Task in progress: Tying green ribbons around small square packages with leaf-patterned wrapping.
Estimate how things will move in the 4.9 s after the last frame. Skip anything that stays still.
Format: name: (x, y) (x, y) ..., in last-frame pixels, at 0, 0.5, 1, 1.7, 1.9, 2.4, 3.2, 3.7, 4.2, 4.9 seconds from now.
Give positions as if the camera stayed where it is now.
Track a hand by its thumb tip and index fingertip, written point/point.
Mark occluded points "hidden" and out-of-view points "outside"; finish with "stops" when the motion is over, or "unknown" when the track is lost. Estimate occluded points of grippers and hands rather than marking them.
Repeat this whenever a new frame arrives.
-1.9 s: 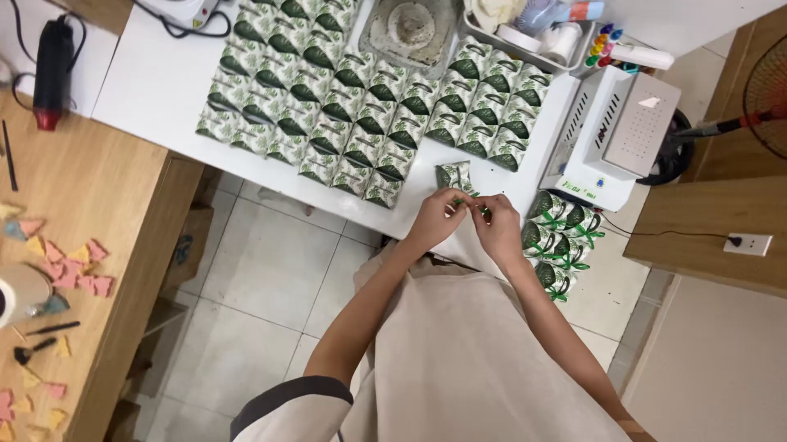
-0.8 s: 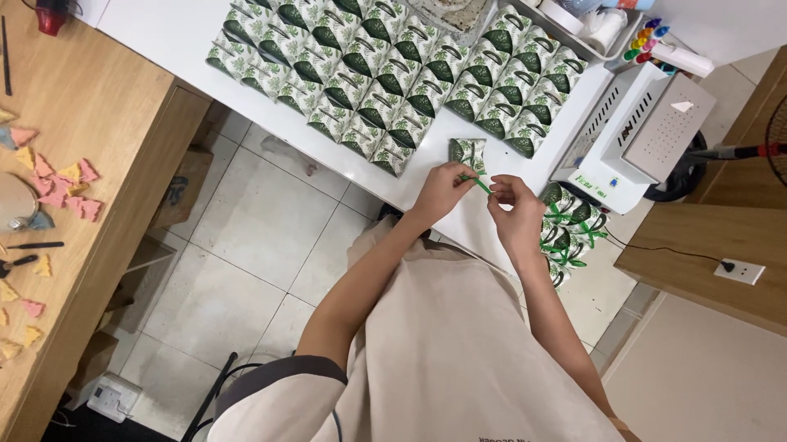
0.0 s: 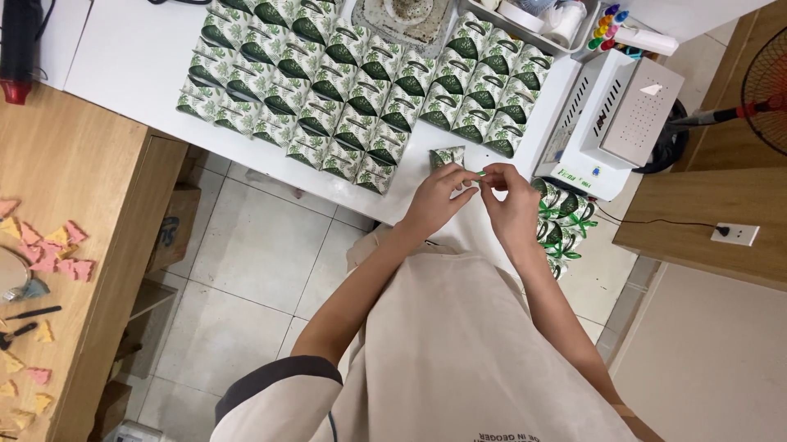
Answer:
small leaf-patterned gift box: (448, 160) (448, 160) (448, 160) (448, 160) (448, 160) (448, 160) (448, 160) (448, 160) (448, 160) (467, 172)
green ribbon: (478, 176) (470, 178) (475, 178) (479, 182) (475, 188) (475, 192) (477, 176) (476, 187) (476, 191) (474, 179)
left hand: (476, 191)/(476, 179) (470, 189)/(471, 180) (470, 190)/(474, 179) (476, 192)/(479, 185) (472, 191)/(467, 190) (471, 195)/(469, 200) (469, 204)/(466, 198) (471, 211)/(470, 207) (464, 198)/(461, 194) (442, 158)/(437, 155)
right hand: (484, 183)/(490, 170) (476, 181)/(484, 170) (498, 165)/(484, 164) (488, 186)/(484, 185) (484, 202)/(482, 202) (478, 209)/(473, 212) (485, 181)/(481, 174) (473, 192)/(469, 194) (484, 199)/(483, 200) (502, 204)/(499, 205)

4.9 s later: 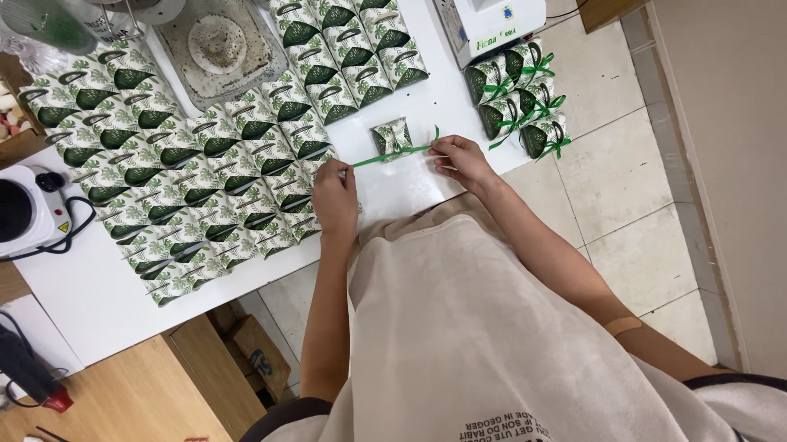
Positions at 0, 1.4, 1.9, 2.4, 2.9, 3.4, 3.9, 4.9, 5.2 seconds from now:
small leaf-patterned gift box: (391, 138) (395, 131) (395, 131) (394, 129) (395, 126) (397, 130) (396, 132) (406, 137) (407, 139)
green ribbon: (393, 153) (401, 141) (403, 142) (404, 144) (409, 140) (407, 138) (407, 142) (407, 146) (414, 157)
left hand: (350, 169)/(345, 171) (392, 164)/(375, 143) (396, 145)/(383, 140) (394, 153)/(398, 155) (404, 145)/(404, 142) (401, 144)/(401, 136) (400, 146)/(400, 138) (405, 150)/(406, 144) (407, 161)/(409, 152)
right hand: (436, 145)/(435, 147) (429, 144)/(443, 112) (415, 153)/(425, 131) (420, 145)/(417, 149) (419, 145)/(414, 138) (415, 140)/(416, 135) (414, 141)/(409, 133) (415, 143)/(407, 133) (417, 151)/(406, 145)

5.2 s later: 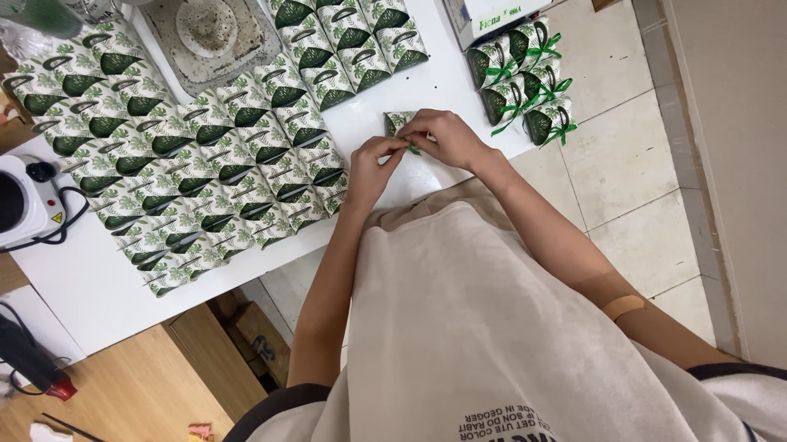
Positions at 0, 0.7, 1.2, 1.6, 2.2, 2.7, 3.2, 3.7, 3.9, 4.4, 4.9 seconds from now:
small leaf-patterned gift box: (402, 126) (400, 125) (402, 123) (400, 125) (398, 124) (400, 129) (401, 148) stops
green ribbon: (409, 145) (405, 134) (406, 135) (407, 138) (403, 138) (402, 136) (396, 139) stops
left hand: (402, 149)/(404, 140) (404, 139)/(400, 134) (406, 139)/(404, 138) (403, 138)/(398, 130) (400, 141)/(401, 134) (398, 143)/(396, 137) (386, 143)/(386, 135) (386, 143)/(385, 138) (386, 142)/(384, 137) (388, 145)/(386, 141) (386, 157)/(383, 154)
right hand: (412, 138)/(401, 132) (412, 135)/(410, 130) (412, 132)/(414, 131) (413, 135)/(419, 119) (412, 141)/(412, 115) (415, 139)/(398, 121) (406, 133)/(400, 128) (397, 142)/(390, 132) (399, 140)/(394, 133) (400, 141)/(399, 134) (403, 136)/(404, 131)

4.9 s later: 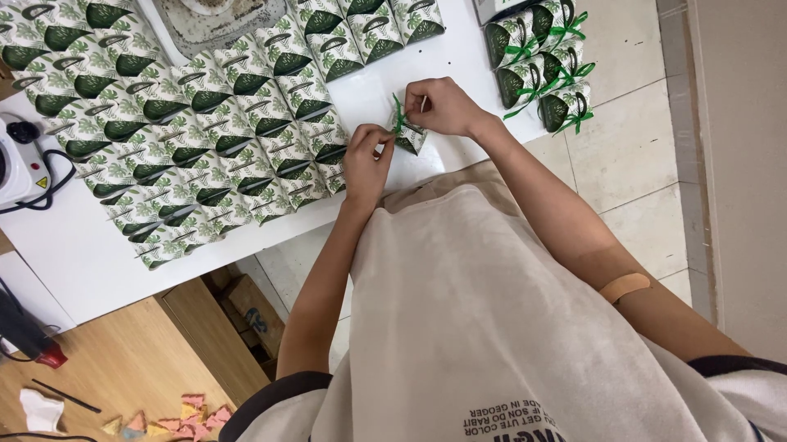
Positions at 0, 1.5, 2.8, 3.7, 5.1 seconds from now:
small leaf-patterned gift box: (409, 135) (412, 120) outside outside outside
green ribbon: (400, 123) (408, 134) outside outside outside
left hand: (393, 138)/(390, 135) (406, 148)/(392, 122) outside outside outside
right hand: (412, 117)/(413, 112) (432, 143)/(438, 101) outside outside outside

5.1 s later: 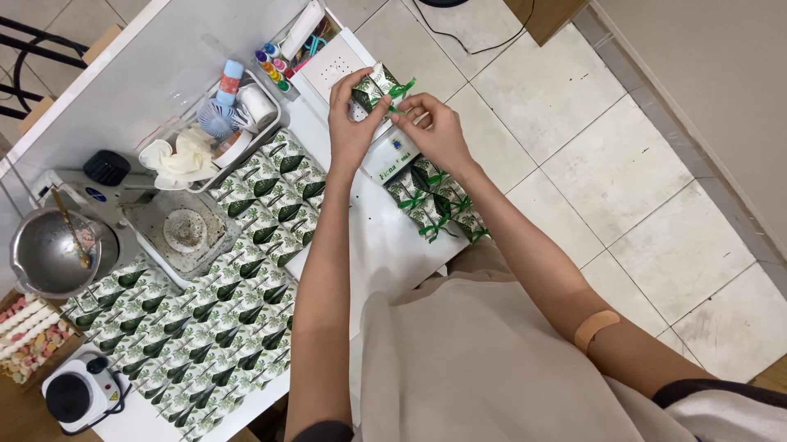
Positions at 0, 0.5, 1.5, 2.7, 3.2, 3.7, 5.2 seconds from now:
green ribbon: (397, 92) (398, 90) (394, 101) (392, 107) (393, 108) (392, 107) (386, 105)
left hand: (388, 100)/(370, 71) (389, 100)/(372, 69) (392, 104)/(373, 73) (383, 114)/(380, 104) (382, 110)/(380, 106) (380, 111)/(375, 98) (392, 124)/(346, 82)
right hand: (397, 114)/(402, 108) (390, 122)/(387, 129) (404, 106)/(404, 102) (405, 105)/(402, 96) (407, 104)/(409, 97) (407, 102)/(406, 92) (409, 113)/(401, 83)

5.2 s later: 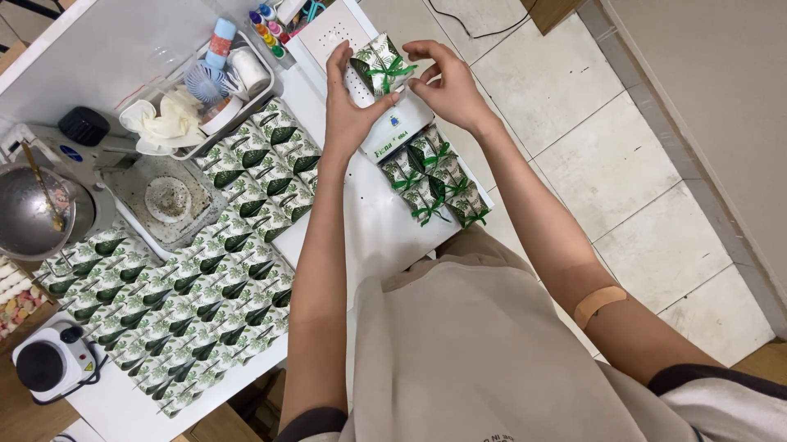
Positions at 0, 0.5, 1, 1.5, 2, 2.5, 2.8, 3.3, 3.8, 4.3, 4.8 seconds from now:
small leaf-patterned gift box: (380, 66) (381, 87) (405, 153) (445, 234) (447, 232) (451, 226) (451, 226) (452, 227) (458, 228) stops
green ribbon: (390, 72) (388, 79) (406, 142) (456, 240) (457, 241) (461, 235) stops
left hand: (395, 94)/(347, 46) (394, 103)/(364, 71) (410, 159)/(395, 145) (454, 253)/(425, 223) (458, 251)/(426, 225) (461, 249)/(420, 223) (456, 249)/(423, 221) (456, 250)/(425, 223) (458, 263)/(412, 240) (434, 318)/(391, 308) (328, 341)/(308, 330)
right hand: (412, 83)/(406, 49) (414, 90)/(414, 73) (434, 154)/(433, 150) (469, 245)/(470, 230) (469, 244)/(466, 231) (471, 241)/(476, 227) (474, 241)/(477, 226) (473, 242)/(475, 227) (475, 263)/(473, 257) (462, 293)/(453, 285) (338, 322)/(329, 321)

